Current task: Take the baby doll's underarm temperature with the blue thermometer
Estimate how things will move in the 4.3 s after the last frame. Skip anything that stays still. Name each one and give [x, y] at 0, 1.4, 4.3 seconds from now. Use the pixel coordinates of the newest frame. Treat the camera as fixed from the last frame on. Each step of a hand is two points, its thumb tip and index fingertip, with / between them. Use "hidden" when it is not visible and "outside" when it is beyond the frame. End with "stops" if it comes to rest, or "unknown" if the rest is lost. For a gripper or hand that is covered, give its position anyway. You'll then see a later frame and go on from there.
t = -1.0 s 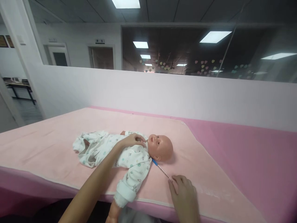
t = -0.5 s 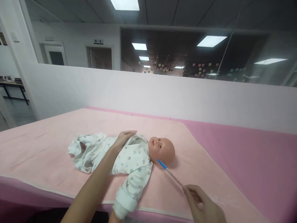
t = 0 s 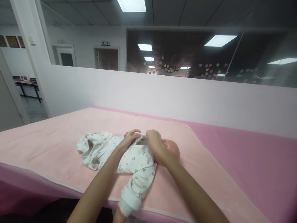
left hand: [141, 136]/[142, 132] [139, 140]/[138, 141] [138, 140]/[137, 140]
right hand: [147, 137]/[148, 135] [174, 138]/[169, 140] [177, 140]/[174, 138]

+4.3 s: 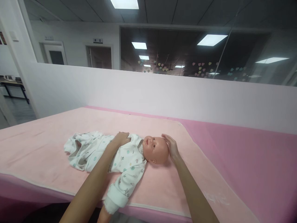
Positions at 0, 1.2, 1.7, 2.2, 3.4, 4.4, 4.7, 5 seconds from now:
right hand: [166, 136]/[163, 135] [162, 137]/[156, 140] unknown

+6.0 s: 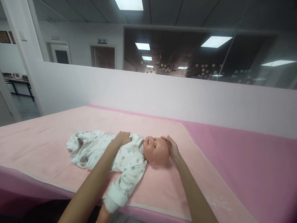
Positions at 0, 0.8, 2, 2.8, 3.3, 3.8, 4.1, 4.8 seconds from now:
right hand: [167, 135]/[161, 137] [163, 137]/[156, 140] [163, 137]/[156, 141] [163, 137]/[157, 141] [163, 137]/[155, 141] stops

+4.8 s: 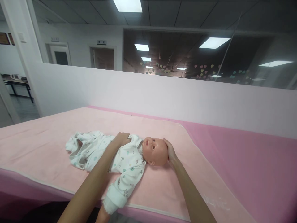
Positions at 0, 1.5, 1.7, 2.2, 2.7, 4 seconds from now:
blue-tipped thermometer: hidden hidden hidden [144, 137] [141, 131] [135, 131]
left hand: [130, 138]/[129, 139] [131, 131]/[133, 131] [132, 132]/[134, 132] [136, 142]/[137, 142] [133, 135]/[134, 133] [123, 129]/[124, 127]
right hand: [162, 137]/[153, 141] [128, 136]/[128, 136] [130, 138]/[131, 141] [157, 130]/[154, 135] [152, 128]/[148, 128] [147, 133]/[143, 131]

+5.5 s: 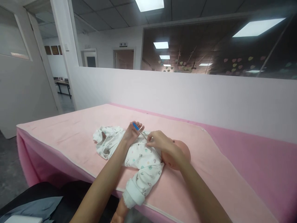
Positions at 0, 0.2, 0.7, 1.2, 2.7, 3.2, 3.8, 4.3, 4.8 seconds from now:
blue-tipped thermometer: [141, 133] [145, 128] [149, 126] [150, 125] [150, 125] [148, 128] [150, 122] [158, 124] [158, 130]
left hand: [133, 120]/[134, 122] [133, 119]/[134, 121] [137, 122]/[137, 122] [138, 122]/[137, 122] [138, 124]/[138, 122] [136, 122]/[136, 122] [138, 121]/[138, 121] [149, 134]/[149, 131] [152, 144]/[152, 141]
right hand: [148, 144]/[149, 144] [154, 136]/[155, 136] [161, 130]/[160, 130] [162, 127]/[161, 127] [164, 125]/[162, 126] [159, 132]/[159, 134] [161, 121]/[159, 120] [166, 118]/[163, 113] [164, 121]/[159, 115]

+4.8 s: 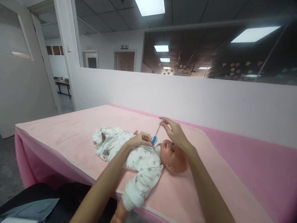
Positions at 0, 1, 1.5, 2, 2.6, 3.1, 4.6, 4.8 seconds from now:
blue-tipped thermometer: [157, 132] [150, 129] [149, 129] [146, 132] [142, 134] [164, 153] [170, 181] [170, 181]
left hand: [152, 146]/[152, 143] [138, 124]/[138, 126] [137, 124]/[138, 126] [135, 122]/[136, 125] [133, 122]/[134, 125] [147, 129]/[148, 131] [152, 143]/[154, 141] [153, 144]/[155, 143]
right hand: [164, 123]/[159, 118] [163, 131]/[161, 133] [162, 132]/[160, 134] [156, 138]/[156, 141] [149, 144]/[149, 146] [181, 163]/[178, 165] [154, 146]/[152, 143] [154, 146]/[152, 144]

